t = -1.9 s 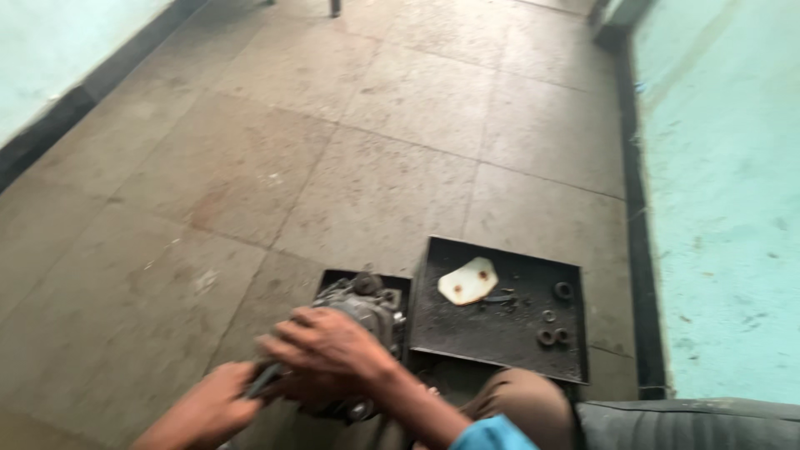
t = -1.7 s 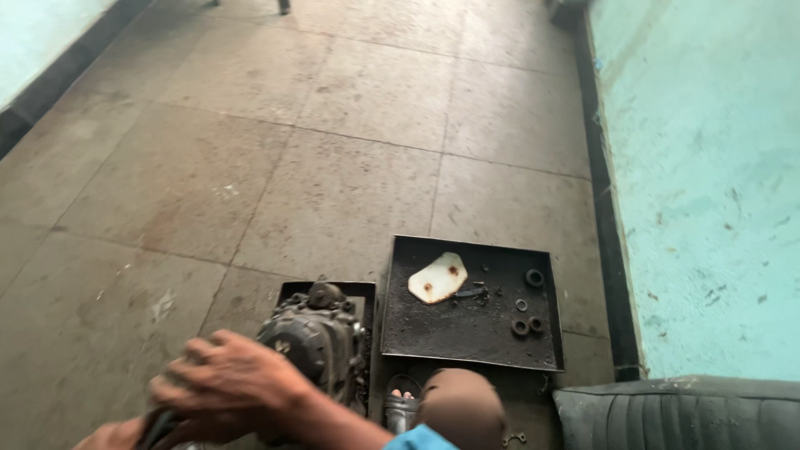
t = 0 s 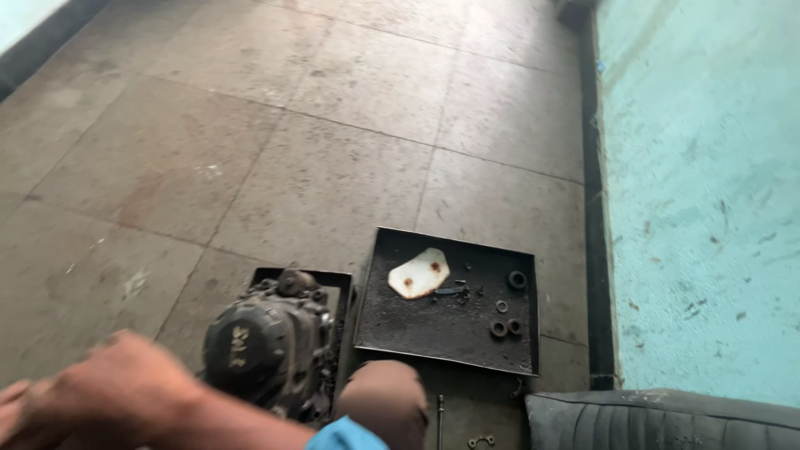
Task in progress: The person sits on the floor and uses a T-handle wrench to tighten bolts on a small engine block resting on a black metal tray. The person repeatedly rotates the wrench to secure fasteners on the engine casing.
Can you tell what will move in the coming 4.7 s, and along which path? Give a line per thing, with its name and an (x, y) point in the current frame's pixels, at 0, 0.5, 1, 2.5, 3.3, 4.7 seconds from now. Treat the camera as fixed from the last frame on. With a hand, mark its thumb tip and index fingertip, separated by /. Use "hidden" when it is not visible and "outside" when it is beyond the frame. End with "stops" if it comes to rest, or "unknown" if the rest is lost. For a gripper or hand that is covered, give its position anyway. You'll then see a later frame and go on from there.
steel T-handle wrench: (134, 405) (98, 410) (126, 396) (130, 378) (208, 336) (184, 331)
left hand: (168, 381)/(165, 347) (74, 418)/outside (134, 358)/(99, 361) (168, 355)/(187, 332) (239, 340)/(239, 333) (193, 346)/(210, 357)
right hand: (35, 447)/(47, 416) (77, 438)/(101, 381) (129, 377)/(140, 362) (103, 378)/(127, 356) (138, 386)/(162, 346) (173, 344)/(158, 336)

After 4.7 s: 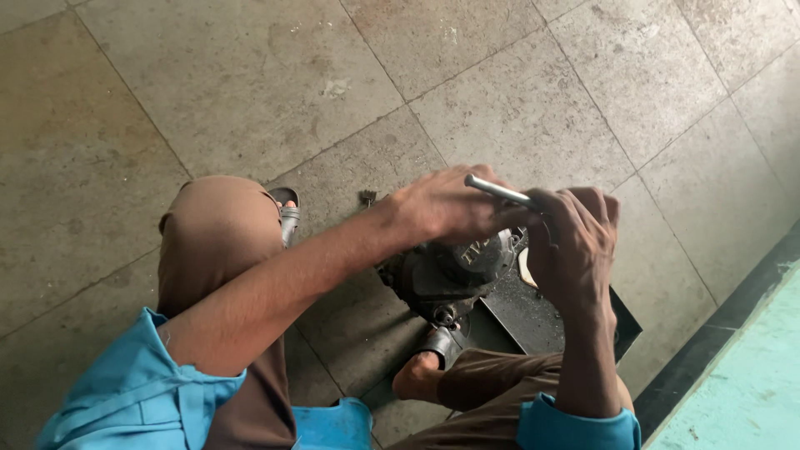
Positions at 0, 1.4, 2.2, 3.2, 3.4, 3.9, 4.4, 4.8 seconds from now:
steel T-handle wrench: (531, 204) (520, 207) (494, 186) (499, 171) (502, 187) (502, 228) (538, 228) (544, 240)
left hand: (535, 224)/(488, 228) (519, 223)/(502, 215) (485, 207)/(486, 202) (473, 205)/(474, 196) (467, 206)/(463, 206) (453, 224)/(457, 216) (477, 201)/(473, 202) (489, 198)/(498, 198)
right hand: (526, 210)/(529, 196) (528, 217)/(509, 193) (490, 195)/(478, 180) (476, 178)/(473, 151) (463, 179)/(473, 178) (477, 186)/(495, 223) (522, 208)/(525, 190) (535, 229)/(530, 228)

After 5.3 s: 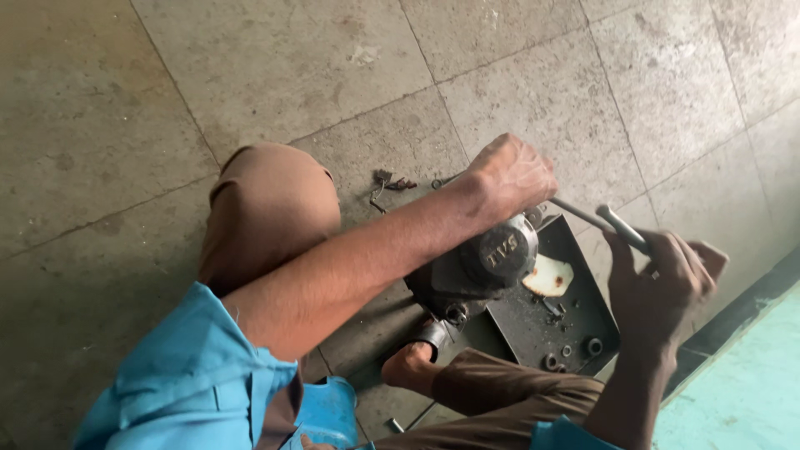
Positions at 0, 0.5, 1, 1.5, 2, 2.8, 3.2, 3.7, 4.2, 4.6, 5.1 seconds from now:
steel T-handle wrench: (625, 234) (626, 241) (629, 236) (615, 237) (621, 232) (623, 229) (609, 231) (576, 208) (566, 196) (581, 199) (578, 188)
left hand: (506, 190)/(506, 182) (495, 183)/(496, 184) (487, 202)/(491, 191) (489, 211)/(490, 194) (481, 211)/(488, 199) (478, 220)/(489, 204) (482, 218)/(490, 203) (487, 239)/(485, 239) (496, 237)/(498, 231) (528, 260)/(519, 244) (592, 219)/(586, 166)
right hand: (609, 235)/(630, 248) (615, 242)/(633, 249) (612, 233)/(630, 243) (603, 231)/(612, 239) (611, 230)/(625, 236) (616, 226)/(631, 234) (600, 225)/(610, 231) (546, 204)/(588, 202) (529, 177)/(587, 202) (536, 185)/(584, 206) (565, 197)/(578, 183)

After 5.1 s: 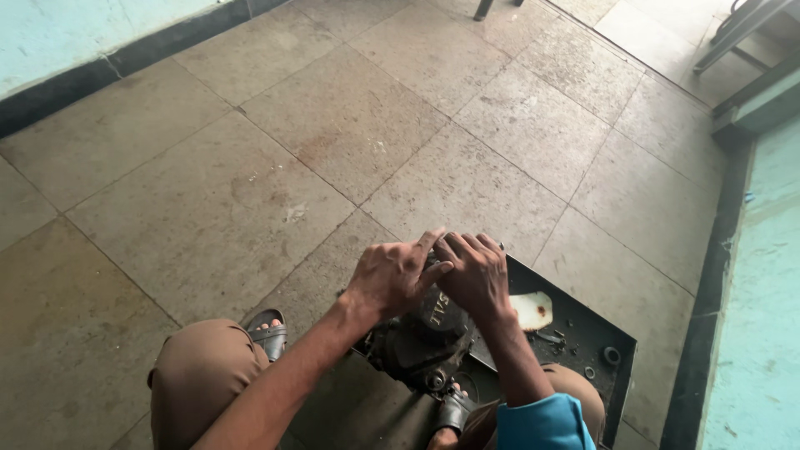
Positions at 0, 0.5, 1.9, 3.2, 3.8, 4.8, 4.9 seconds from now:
steel T-handle wrench: (438, 247) (448, 256) (444, 257) (428, 261) (457, 243) (488, 266) (486, 271)
left hand: (449, 267)/(438, 229) (426, 253)/(432, 246) (421, 241)/(462, 206) (426, 269)/(438, 263) (441, 261)/(445, 257) (454, 271)/(467, 272) (459, 273)/(470, 271)
right hand: (437, 257)/(438, 243) (445, 267)/(459, 253) (441, 261)/(457, 279) (410, 268)/(406, 245) (443, 252)/(437, 243) (479, 255)/(478, 240) (482, 259)/(477, 246)

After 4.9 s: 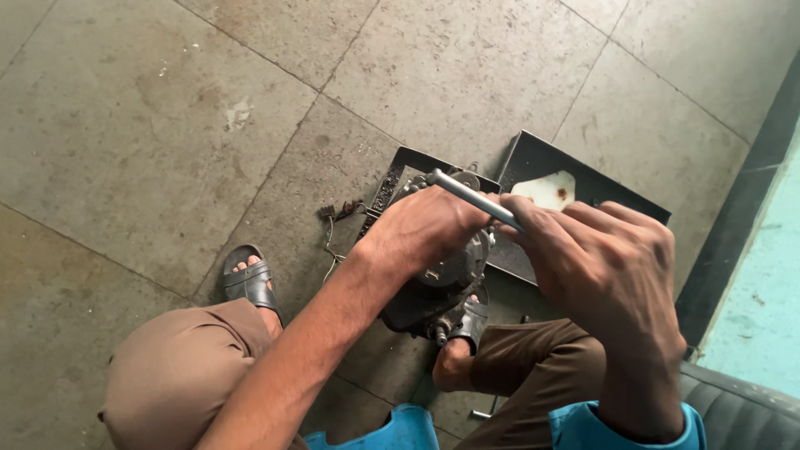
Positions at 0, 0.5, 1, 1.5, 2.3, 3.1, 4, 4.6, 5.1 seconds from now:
steel T-handle wrench: (520, 225) (515, 227) (515, 222) (515, 235) (503, 214) (521, 266) (520, 272) (521, 268) (511, 274)
left hand: (478, 218)/(494, 213) (473, 215)/(482, 212) (468, 217)/(467, 220) (487, 223)/(479, 217) (471, 223)/(469, 226) (480, 262)/(471, 261) (481, 263)/(477, 261) (480, 259)/(481, 260) (474, 282)/(478, 276)
right hand: (515, 221)/(506, 199) (518, 228)/(511, 206) (525, 225)/(518, 209) (509, 237)/(488, 226) (485, 187)/(503, 219) (486, 245)/(527, 269) (491, 251)/(520, 267) (492, 247)/(523, 260) (451, 279)/(499, 264)

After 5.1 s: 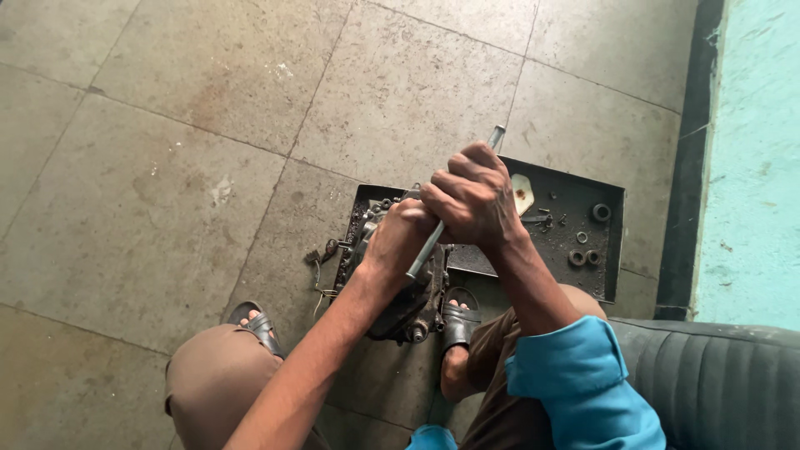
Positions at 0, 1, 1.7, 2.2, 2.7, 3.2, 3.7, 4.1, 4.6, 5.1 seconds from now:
steel T-handle wrench: (452, 209) (441, 201) (455, 192) (495, 201) (483, 207) (481, 216) (456, 194) (472, 221) (501, 268) (501, 259)
left hand: (436, 235)/(437, 229) (434, 205)/(442, 202) (434, 205)/(441, 203) (451, 199)/(455, 201) (453, 213)/(457, 211) (451, 222)/(457, 221) (441, 221)/(444, 221) (456, 227)/(456, 230) (465, 262)/(474, 261) (474, 261)/(476, 257)
right hand: (397, 210)/(430, 192) (421, 200)/(450, 194) (429, 185)/(452, 197) (476, 182)/(495, 197) (456, 191)/(480, 205) (449, 214)/(467, 204) (430, 187)/(455, 216) (447, 220)/(465, 238) (483, 261)/(497, 265) (484, 256)/(490, 253)

